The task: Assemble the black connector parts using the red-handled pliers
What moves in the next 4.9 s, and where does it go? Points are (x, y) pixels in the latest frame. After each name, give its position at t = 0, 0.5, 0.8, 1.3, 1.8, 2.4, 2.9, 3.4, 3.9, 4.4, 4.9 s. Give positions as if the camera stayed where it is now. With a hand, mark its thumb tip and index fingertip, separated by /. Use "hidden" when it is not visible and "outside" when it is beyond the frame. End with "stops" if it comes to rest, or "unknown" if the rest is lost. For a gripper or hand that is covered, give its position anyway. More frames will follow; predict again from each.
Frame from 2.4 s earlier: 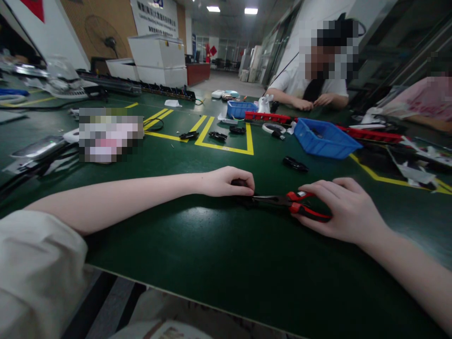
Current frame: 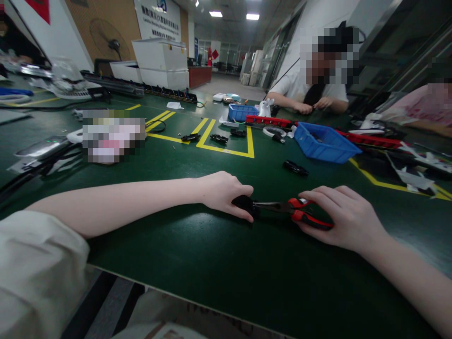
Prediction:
left hand: (252, 222)/(240, 201) (252, 218)/(253, 198) (253, 216)/(258, 194) (252, 215)/(255, 199) (249, 222)/(252, 208) (250, 222)/(254, 206) (250, 220)/(253, 205) (250, 220)/(254, 205) (252, 217)/(254, 202) (252, 218)/(253, 201) (251, 222)/(254, 205)
right hand: (298, 214)/(298, 199) (301, 214)/(299, 195) (298, 213)/(300, 196) (298, 213)/(301, 196) (301, 215)/(307, 199) (311, 214)/(298, 196) (297, 218)/(297, 198) (299, 217)/(294, 198) (305, 211)/(299, 190) (297, 214)/(297, 194) (299, 212)/(301, 199)

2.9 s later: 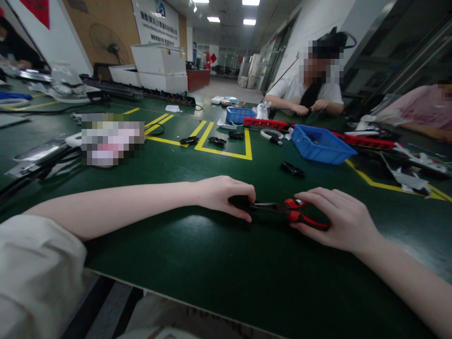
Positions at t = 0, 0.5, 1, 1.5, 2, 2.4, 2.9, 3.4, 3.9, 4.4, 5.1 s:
right hand: (293, 219)/(293, 199) (296, 218)/(291, 199) (302, 212)/(296, 192) (294, 215)/(294, 196) (296, 213)/(298, 200) (294, 216)/(295, 201) (296, 216)/(294, 201) (295, 214)/(295, 200) (296, 211)/(291, 192) stops

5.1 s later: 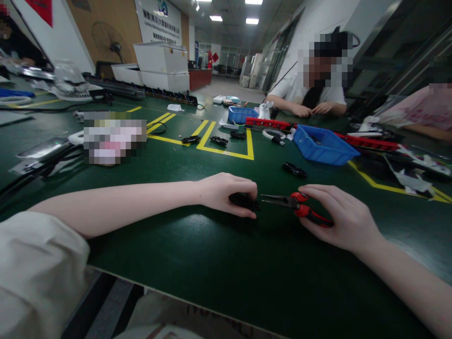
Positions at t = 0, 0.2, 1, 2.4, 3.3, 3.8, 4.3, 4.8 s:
left hand: (252, 218)/(250, 204) (252, 218)/(247, 204) (252, 218)/(248, 203) (251, 210)/(251, 196) (249, 208)/(247, 199) (249, 210)/(249, 199) stops

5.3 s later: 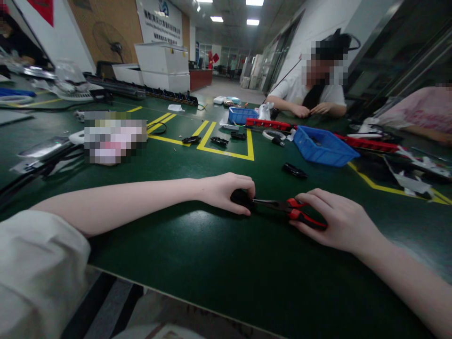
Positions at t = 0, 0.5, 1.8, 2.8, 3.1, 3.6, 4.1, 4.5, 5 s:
left hand: (248, 215)/(250, 202) (252, 201)/(250, 205) (255, 190)/(254, 194) (253, 188)/(254, 192) (251, 190)/(256, 192) (251, 192)/(253, 194) (252, 193)/(254, 195) (250, 212)/(257, 196) (251, 211)/(258, 199)
right hand: (294, 218)/(294, 201) (294, 219)/(294, 203) (299, 211)/(298, 192) (294, 211)/(299, 195) (294, 213)/(296, 196) (296, 214)/(296, 197) (297, 214)/(297, 198) (298, 214)/(301, 199) (301, 217)/(300, 201)

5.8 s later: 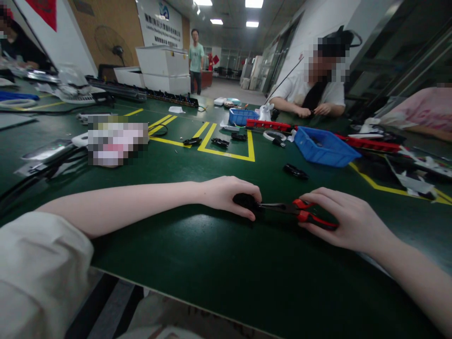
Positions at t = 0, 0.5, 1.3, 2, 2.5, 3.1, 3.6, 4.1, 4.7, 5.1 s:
left hand: (252, 220)/(258, 208) (255, 217)/(254, 204) (255, 222)/(255, 206) (252, 224)/(255, 207) (253, 221)/(258, 200) (254, 222)/(250, 199) (254, 222)/(248, 203) stops

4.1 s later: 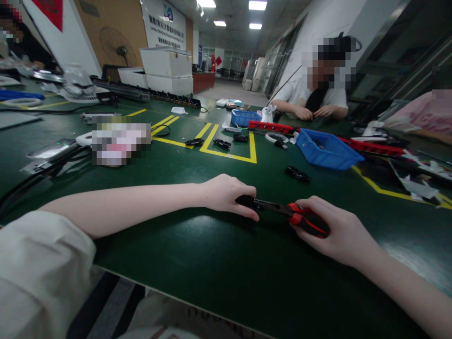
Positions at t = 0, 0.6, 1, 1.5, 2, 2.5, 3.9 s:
right hand: (296, 224)/(293, 208) (298, 221)/(297, 207) (298, 217)/(297, 202) (302, 210)/(296, 191) stops

